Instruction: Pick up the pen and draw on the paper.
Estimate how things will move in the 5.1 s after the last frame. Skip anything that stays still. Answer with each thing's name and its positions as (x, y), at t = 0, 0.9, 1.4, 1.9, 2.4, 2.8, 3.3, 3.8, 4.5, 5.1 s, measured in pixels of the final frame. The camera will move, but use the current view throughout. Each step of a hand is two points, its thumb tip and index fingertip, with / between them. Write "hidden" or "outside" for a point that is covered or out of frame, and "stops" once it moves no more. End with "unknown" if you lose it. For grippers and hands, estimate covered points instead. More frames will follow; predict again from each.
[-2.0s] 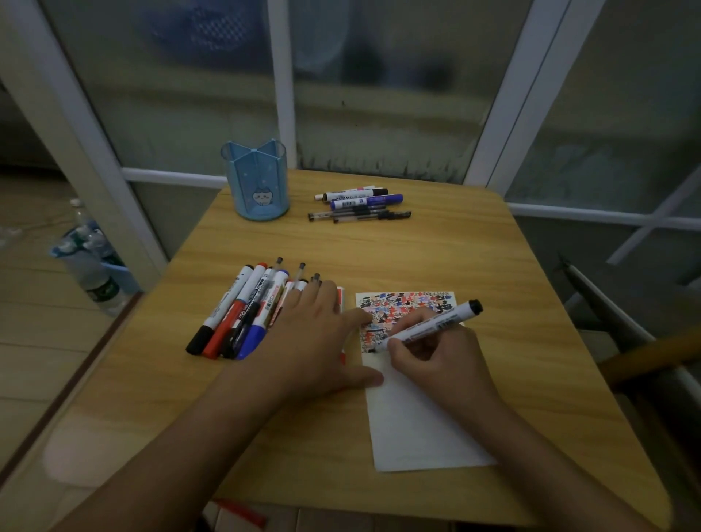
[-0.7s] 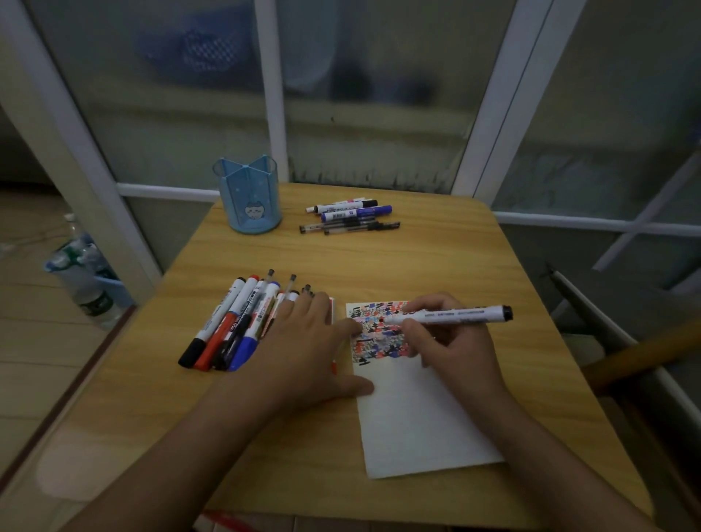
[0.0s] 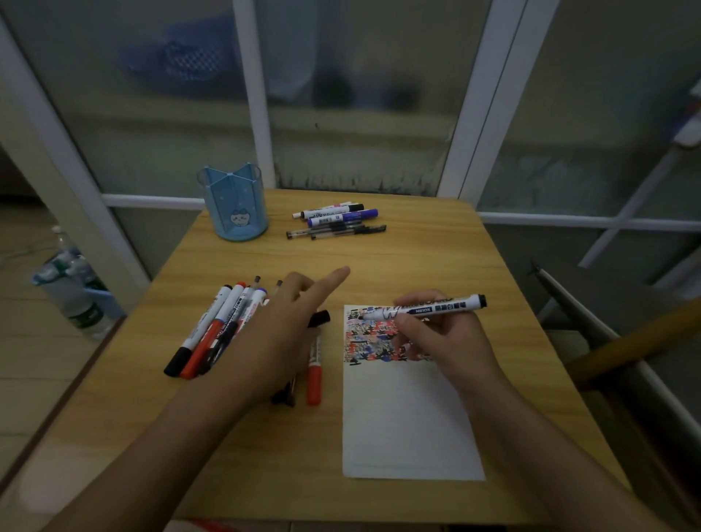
white whiteboard marker with black cap: (422, 309) (398, 312) (386, 317) (385, 319) (386, 322) (361, 319) (282, 317) (288, 332) (298, 296) (298, 296)
left hand: (319, 320)/(347, 255) (334, 332)/(359, 273) (338, 334)/(361, 280) (337, 318)/(340, 309) (342, 322)/(341, 317) (357, 336)/(366, 283) (296, 314)/(297, 305) (307, 322)/(313, 303) (305, 317)/(310, 297) (295, 297)/(299, 274)
right hand: (397, 317)/(396, 306) (397, 304)/(394, 310) (382, 314)/(380, 315) (384, 320)/(378, 315) (379, 324)/(376, 320) (348, 316)/(347, 328) (312, 367)/(314, 337) (304, 373)/(310, 337) (327, 354)/(325, 323) (370, 244)/(366, 219)

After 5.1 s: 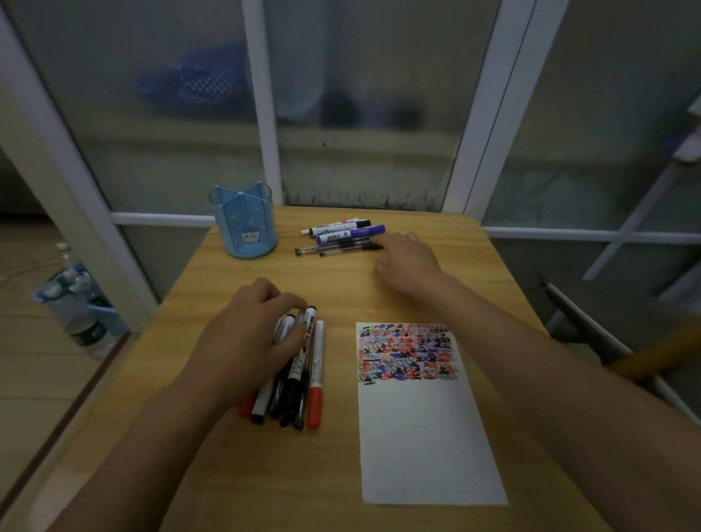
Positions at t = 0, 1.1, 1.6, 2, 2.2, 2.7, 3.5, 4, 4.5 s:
clear gel pen with black grip: (355, 249) (419, 326) (421, 318) (415, 321) (424, 320) (439, 343) (426, 351) stops
left hand: (310, 316)/(313, 293) (396, 361)/(416, 307) (386, 324)/(397, 323) (383, 330)/(390, 334) (396, 336)/(396, 328) (386, 397)/(374, 330) (390, 401)/(370, 331) stops
right hand: (379, 260)/(374, 236) (392, 354)/(387, 342) (397, 301)/(392, 349) (396, 308)/(386, 345) (406, 307)/(391, 341) (412, 340)/(398, 343) (389, 370)/(384, 363) (385, 377)/(380, 369) (387, 376)/(382, 368)

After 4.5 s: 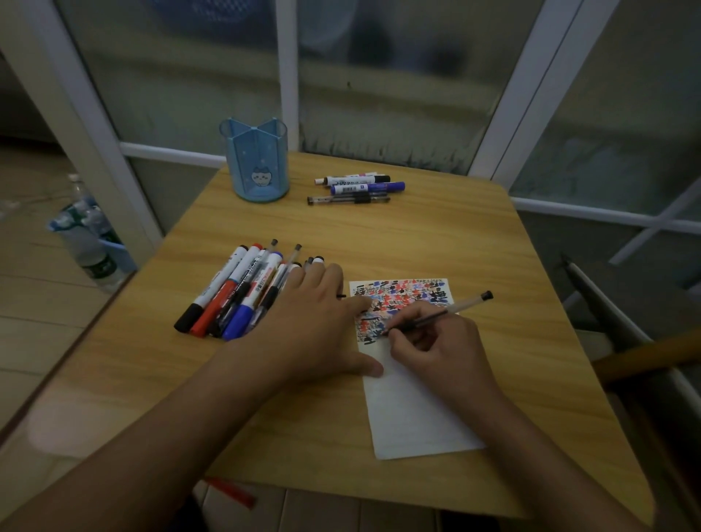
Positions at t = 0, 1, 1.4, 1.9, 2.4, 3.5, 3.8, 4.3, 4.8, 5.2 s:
clear gel pen with black grip: (436, 316) (436, 316) (434, 318) (438, 316) (468, 301) (469, 294) (448, 299) (428, 303) stops
left hand: (389, 364)/(377, 287) (388, 365)/(377, 287) (389, 364)/(377, 288) (389, 364)/(377, 289) (389, 365)/(379, 290) (358, 301)/(361, 287) (362, 305)/(368, 298) (369, 312)/(371, 302) (384, 302)/(372, 300) (381, 302)/(371, 304)
right hand: (391, 335)/(387, 326) (392, 335)/(389, 329) (389, 336)/(387, 328) (392, 336)/(388, 330) (415, 307)/(412, 296) (428, 292)/(427, 295) (418, 299)/(408, 293) (408, 299)/(408, 296) stops

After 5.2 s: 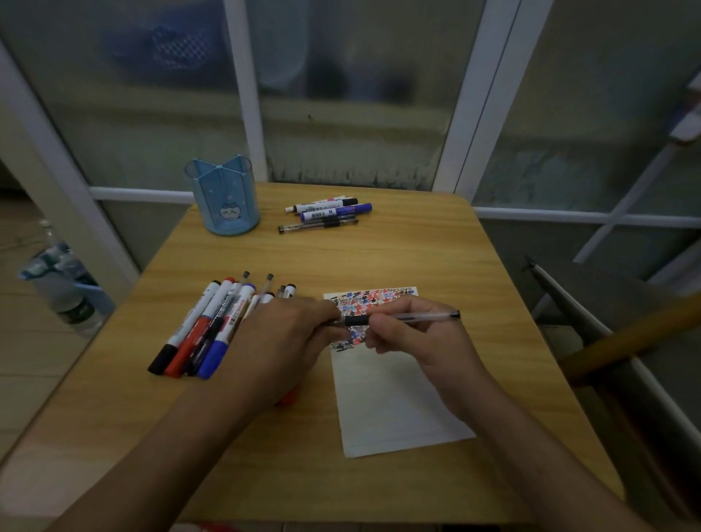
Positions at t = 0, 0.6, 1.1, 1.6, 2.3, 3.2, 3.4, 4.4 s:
clear gel pen with black grip: (394, 318) (343, 308) (261, 307) (262, 319) (262, 319) (262, 319) (262, 319) hidden
black gel pen with labeled barrel: (320, 225) (320, 225) (320, 225) (320, 225) (320, 225) (318, 236) (321, 237) (350, 248)
left hand: (347, 325)/(340, 327) (350, 336)/(372, 284) (269, 311)/(276, 303) (273, 316)/(275, 314) (263, 289)/(266, 271) (244, 280)/(254, 263) (246, 281)/(257, 261) (277, 287)/(289, 263)
right hand: (375, 320)/(372, 319) (361, 306)/(356, 331) (367, 323)/(361, 339) (362, 329)/(361, 342) (339, 275)/(334, 269) (332, 215)/(331, 210) (338, 207)/(328, 195) (352, 251)/(350, 247)

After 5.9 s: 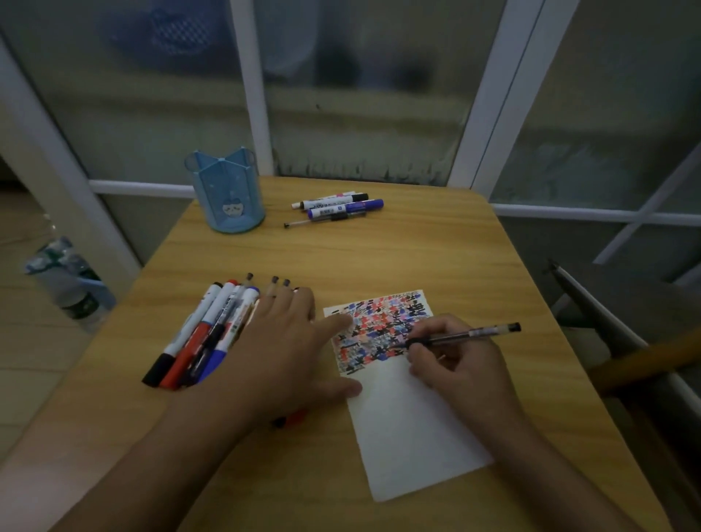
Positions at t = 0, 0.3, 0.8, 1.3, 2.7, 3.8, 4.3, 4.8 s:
black gel pen with labeled barrel: (457, 337) (423, 335) (421, 331) (418, 332) (416, 339) (416, 343) (420, 341) (461, 319)
right hand: (410, 349)/(409, 338) (385, 350)/(378, 339) (383, 349)/(379, 346) (382, 352)/(377, 351) (380, 355)/(374, 354) (379, 356)/(375, 354) (382, 356)/(377, 354) (415, 321)/(410, 311)

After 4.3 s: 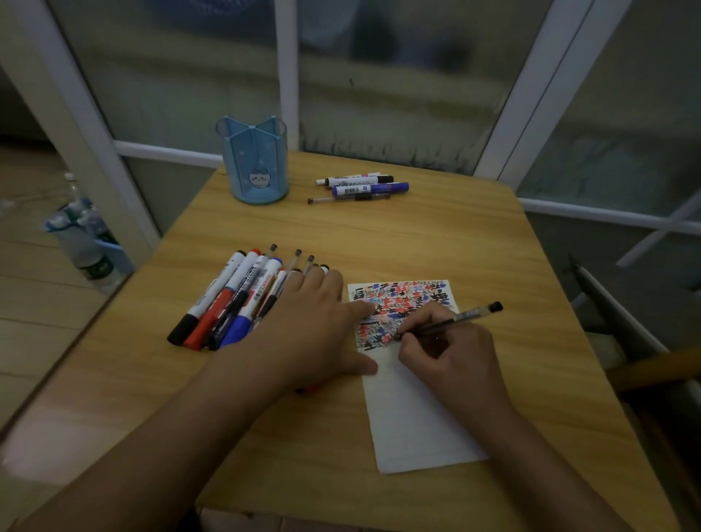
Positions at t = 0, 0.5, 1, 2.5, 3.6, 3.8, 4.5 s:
black gel pen with labeled barrel: (447, 322) (491, 304) (485, 306) (439, 318) (426, 304) (409, 311) (294, 301)
left hand: (385, 359)/(382, 290) (386, 360)/(385, 288) (354, 294)/(378, 234) (390, 318)/(378, 313) (397, 327)/(391, 317) (390, 339)/(396, 326) (291, 289)/(313, 263)
right hand: (403, 336)/(400, 333) (440, 304)/(437, 293) (445, 303)/(446, 301) (425, 320)/(418, 317) (403, 298)/(398, 313) (378, 312)/(374, 330) (401, 333)/(401, 308)

